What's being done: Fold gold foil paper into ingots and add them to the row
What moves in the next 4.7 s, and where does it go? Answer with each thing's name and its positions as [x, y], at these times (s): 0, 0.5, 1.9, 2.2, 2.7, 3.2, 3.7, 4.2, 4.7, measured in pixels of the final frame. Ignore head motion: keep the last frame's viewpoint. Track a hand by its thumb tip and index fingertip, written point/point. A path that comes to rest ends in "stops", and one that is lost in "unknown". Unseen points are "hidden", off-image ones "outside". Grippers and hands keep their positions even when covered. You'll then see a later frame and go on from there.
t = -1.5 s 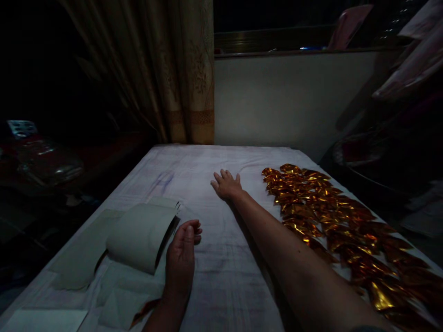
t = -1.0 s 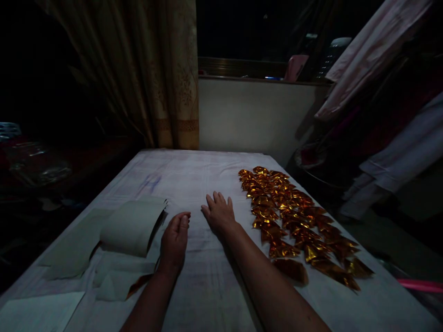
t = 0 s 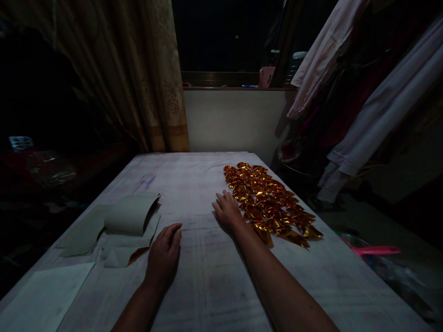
gold foil sheet with pale backing: [132, 213] [132, 213] [135, 208] [134, 209] [129, 215] [196, 232] [198, 247] [195, 250] [195, 251]
left hand: [179, 232]/[181, 227] [177, 234]/[181, 227] [146, 222]/[141, 220] [144, 229]/[140, 218] [133, 223]/[134, 228] [197, 245]/[195, 251] [183, 255]/[189, 240] [194, 275]/[192, 242] [192, 272]/[192, 243]
right hand: [213, 205]/[215, 195] [201, 229]/[199, 221] [208, 238]/[203, 231] [208, 238]/[202, 232] [208, 239]/[202, 232] [219, 236]/[209, 224] [215, 258]/[204, 246] [203, 270]/[203, 268] [202, 260]/[199, 259]

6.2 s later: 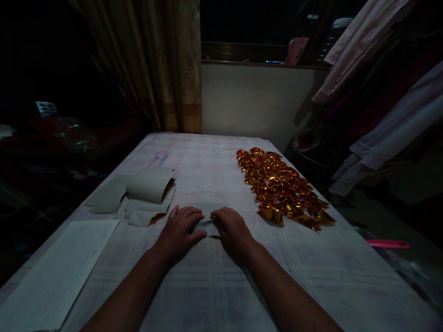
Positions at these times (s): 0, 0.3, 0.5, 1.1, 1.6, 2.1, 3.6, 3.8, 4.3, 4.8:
gold foil sheet with pale backing: [207, 220] [209, 220] [209, 220] [211, 227] [212, 224] [210, 226] stops
left hand: [203, 233]/[203, 219] [203, 234]/[209, 218] [202, 234]/[209, 225] [201, 224]/[204, 212] [199, 221]/[200, 208] [199, 226]/[201, 214] [198, 225]/[203, 213] [199, 226]/[203, 216] [200, 222]/[202, 214] [199, 220]/[199, 218]
right hand: [216, 219]/[210, 217] [220, 219]/[211, 213] [217, 220]/[210, 216] [221, 223]/[220, 224] [224, 220]/[222, 214] [223, 222]/[220, 216] [221, 225]/[217, 224] [224, 227]/[218, 224] [221, 222]/[217, 213] [221, 215]/[220, 220]

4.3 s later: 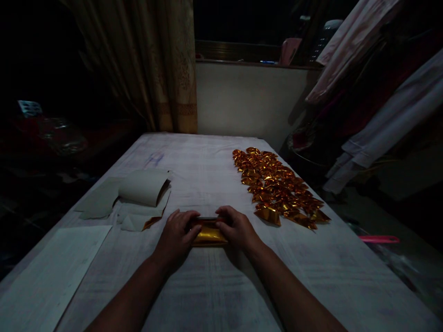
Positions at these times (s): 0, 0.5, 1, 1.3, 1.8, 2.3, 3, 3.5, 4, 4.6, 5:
left hand: [197, 226]/[199, 218] [195, 224]/[196, 222] [195, 222]/[195, 225] [196, 221]/[195, 227] [194, 224]/[200, 219] [204, 235]/[210, 232] [204, 234]/[209, 233] [208, 239]/[209, 233] [213, 241]/[209, 234] [196, 242]/[204, 231] [193, 239]/[200, 230]
right hand: [218, 225]/[214, 216] [218, 218]/[217, 223] [220, 222]/[217, 225] [220, 222]/[216, 224] [223, 222]/[220, 220] [223, 222]/[218, 222] [216, 245]/[209, 245] [219, 259]/[214, 246] [227, 256]/[223, 251] [228, 256]/[224, 253] [224, 242]/[227, 246]

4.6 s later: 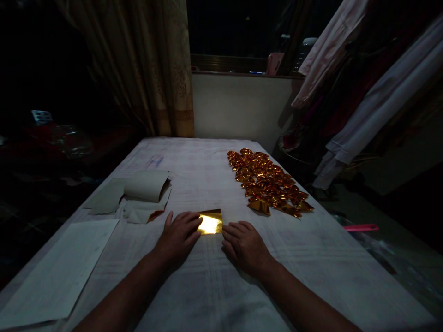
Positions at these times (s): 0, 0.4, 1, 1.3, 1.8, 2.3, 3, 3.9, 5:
gold foil sheet with pale backing: [208, 223] [208, 223] [206, 222] [205, 200] stops
left hand: [196, 231]/[203, 221] [193, 228]/[199, 221] [195, 216]/[195, 214] [198, 199]/[200, 188] [204, 204]/[204, 194] [201, 207]/[197, 193] [202, 206]/[199, 193] [195, 207]/[193, 194] [191, 206]/[193, 196]
right hand: [224, 240]/[221, 239] [220, 230]/[223, 234] [218, 217]/[216, 212] [216, 196]/[213, 191] [207, 197]/[207, 187] [214, 198]/[211, 186] [209, 223]/[208, 207] [211, 216]/[211, 202] [213, 205]/[212, 193]

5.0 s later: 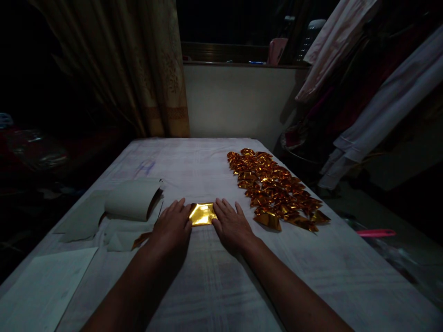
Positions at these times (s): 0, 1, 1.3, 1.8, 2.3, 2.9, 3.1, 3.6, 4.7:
left hand: [187, 222]/[190, 208] [197, 222]/[195, 225] [192, 217]/[191, 219] [191, 217]/[189, 224] [192, 219]/[188, 226] [190, 219]/[187, 225] [192, 218]/[192, 217] [210, 234]/[212, 221] [213, 238]/[213, 221]
right hand: [213, 219]/[212, 204] [212, 219]/[209, 219] [216, 214]/[215, 215] [218, 214]/[218, 218] [218, 214]/[219, 219] [218, 214]/[219, 218] [218, 215]/[219, 218] [219, 213]/[219, 218] [219, 213]/[217, 214]

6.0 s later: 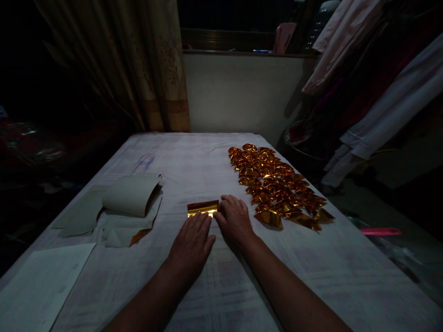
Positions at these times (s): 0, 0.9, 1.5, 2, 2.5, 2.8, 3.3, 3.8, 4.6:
gold foil sheet with pale backing: [203, 208] [203, 209] [203, 210] [201, 209] [204, 211] [205, 212] [207, 222] stops
left hand: [212, 235]/[211, 217] [213, 234]/[212, 218] [199, 240]/[195, 219] [196, 237]/[194, 220] [192, 233]/[193, 220] [192, 220]/[193, 214] [193, 219]/[191, 225] [192, 220]/[192, 220] [217, 251]/[222, 231]
right hand: [217, 212]/[217, 212] [220, 212]/[217, 211] [221, 212]/[217, 211] [200, 229]/[194, 214] [219, 227]/[215, 213] [222, 221]/[216, 216] [223, 222]/[220, 224] [224, 222]/[223, 227] [225, 221]/[225, 227]

